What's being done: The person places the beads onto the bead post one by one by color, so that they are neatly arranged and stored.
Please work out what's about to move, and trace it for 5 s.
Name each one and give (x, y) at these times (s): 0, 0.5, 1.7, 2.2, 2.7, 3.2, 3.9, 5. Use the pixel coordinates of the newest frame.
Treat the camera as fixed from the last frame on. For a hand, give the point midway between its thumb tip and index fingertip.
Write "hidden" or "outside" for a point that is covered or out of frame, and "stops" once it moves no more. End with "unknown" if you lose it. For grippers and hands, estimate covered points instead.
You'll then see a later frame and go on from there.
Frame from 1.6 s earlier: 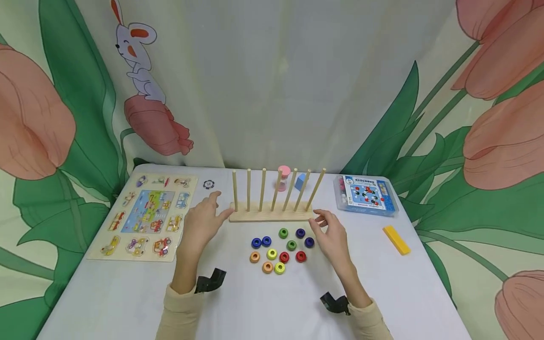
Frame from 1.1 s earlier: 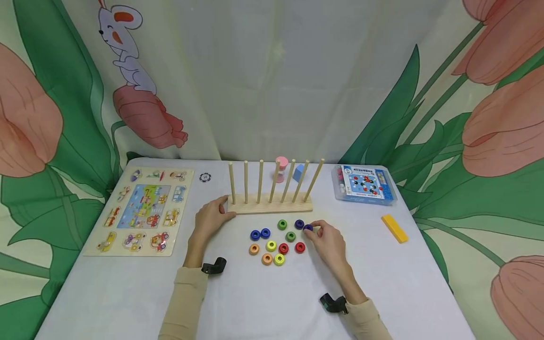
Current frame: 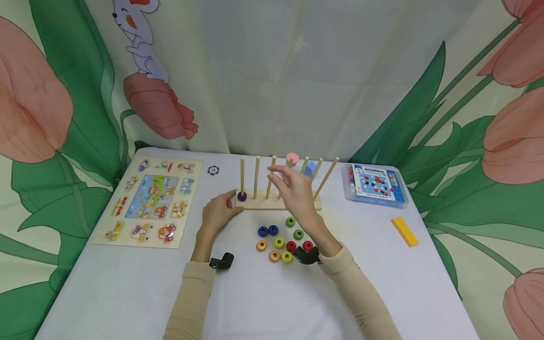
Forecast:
purple wooden bead: hidden (308, 221) (241, 167) (242, 191) stops
green wooden bead: (290, 222) (290, 222) (290, 222) (290, 222) (286, 209) (264, 154) (255, 196) (255, 196)
green wooden bead: (298, 234) (298, 234) (298, 234) (298, 234) (298, 234) (298, 234) (298, 234) (264, 156)
right hand: (272, 173) (310, 218) (250, 160) (293, 208) (289, 208) (268, 154) (285, 193) (266, 156)

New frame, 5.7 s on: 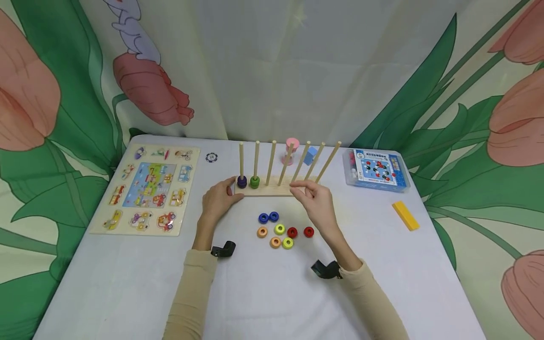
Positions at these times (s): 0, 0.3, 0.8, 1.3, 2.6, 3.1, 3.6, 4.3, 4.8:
red wooden bead: (309, 231) (308, 232) (303, 213) (283, 145) (267, 183) stops
red wooden bead: (292, 232) (292, 232) (292, 232) (292, 232) (292, 232) (289, 198) (276, 138) (268, 179) (268, 179)
right hand: (293, 187) (309, 220) (305, 213) (286, 147) (293, 226) (292, 198) (279, 140) (281, 207) (283, 225)

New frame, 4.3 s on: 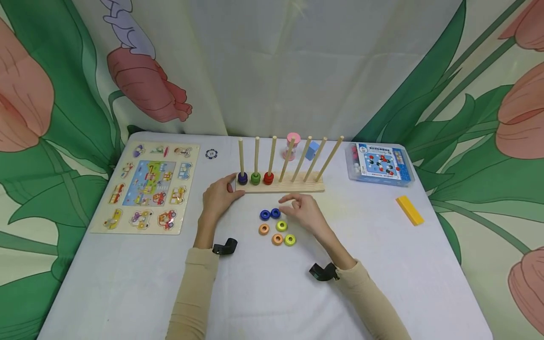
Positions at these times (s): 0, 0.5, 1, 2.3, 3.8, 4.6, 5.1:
yellow wooden bead: (281, 226) (282, 223) (298, 149) (281, 180) stops
yellow wooden bead: (290, 240) (290, 240) (290, 240) (290, 239) (282, 175) stops
blue wooden bead: (275, 213) (275, 213) (275, 213) (275, 213) (276, 213) (312, 135) (294, 178)
right hand: (282, 205) (284, 222) (301, 152) (291, 240) (276, 209) (314, 135) (269, 201)

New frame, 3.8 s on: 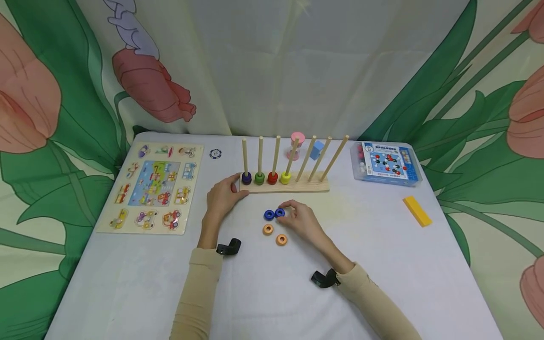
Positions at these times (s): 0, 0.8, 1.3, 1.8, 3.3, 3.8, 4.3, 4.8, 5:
blue wooden bead: (280, 213) (316, 135) (298, 178) stops
blue wooden bead: (269, 215) (269, 215) (269, 215) (286, 181) (299, 174) stops
orange wooden bead: (281, 240) (281, 240) (281, 240) (281, 240) (322, 162) (310, 177) stops
orange wooden bead: (268, 230) (268, 230) (268, 230) (268, 230) (268, 230) (268, 230) (268, 228) (319, 158) (337, 133)
right hand: (280, 210) (318, 134) (273, 201) (287, 181) (314, 175) (326, 146) (271, 227) (321, 157) (339, 134)

